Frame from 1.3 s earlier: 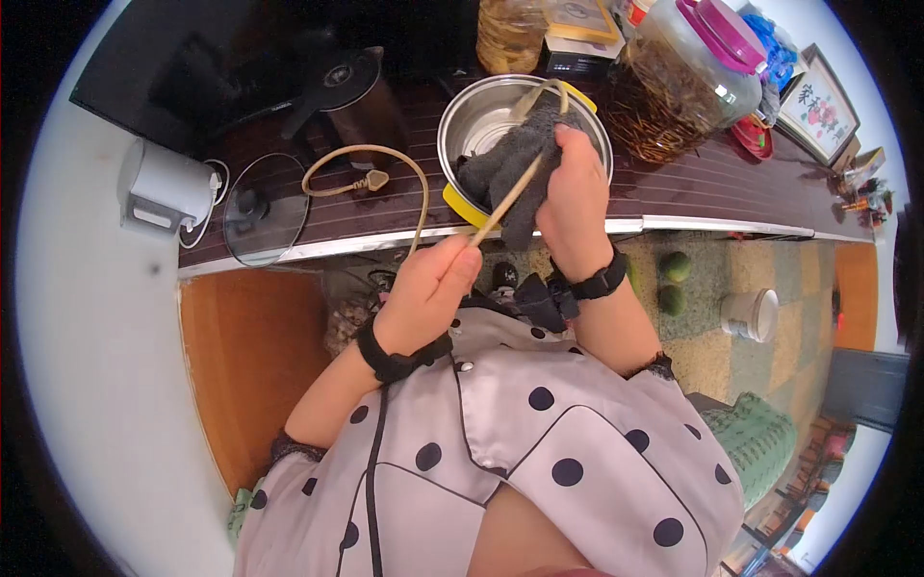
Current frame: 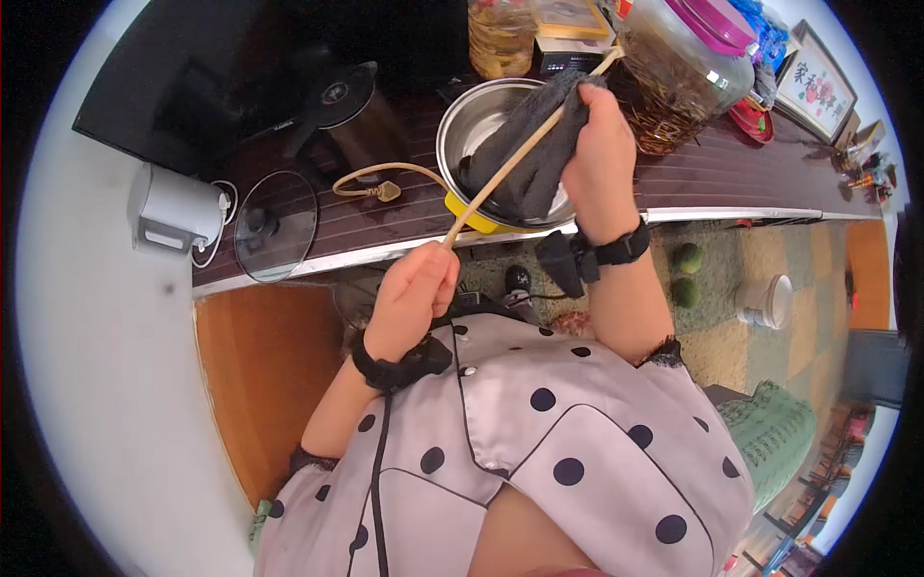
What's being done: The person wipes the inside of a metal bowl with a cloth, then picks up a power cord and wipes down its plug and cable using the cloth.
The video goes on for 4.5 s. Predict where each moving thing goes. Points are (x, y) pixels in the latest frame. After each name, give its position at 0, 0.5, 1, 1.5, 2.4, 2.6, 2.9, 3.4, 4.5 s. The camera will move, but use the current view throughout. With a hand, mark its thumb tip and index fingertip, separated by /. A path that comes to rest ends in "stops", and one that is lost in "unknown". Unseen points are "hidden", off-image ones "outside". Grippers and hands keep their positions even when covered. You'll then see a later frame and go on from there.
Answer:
beige power cord: (453, 235) (436, 212) (431, 216) (419, 202) (479, 251) (483, 248) (497, 151) (473, 253) (466, 244)
dark gray cloth: (531, 150) (523, 150) (480, 163) (469, 192) (498, 175) (498, 175) (469, 203) (511, 157) (500, 147)
left hand: (444, 251)/(453, 278) (421, 231)/(439, 235) (421, 226)/(440, 241) (409, 211)/(429, 224) (468, 265)/(474, 286) (475, 265)/(470, 290) (446, 245)/(451, 259) (463, 273)/(460, 290) (458, 260)/(460, 274)
right hand: (583, 89)/(557, 89) (560, 84)/(533, 92) (493, 148)/(479, 130) (471, 177)/(459, 176) (518, 112)/(490, 136) (523, 105)/(488, 138) (471, 170)/(461, 205) (533, 93)/(506, 130) (536, 62)/(510, 79)

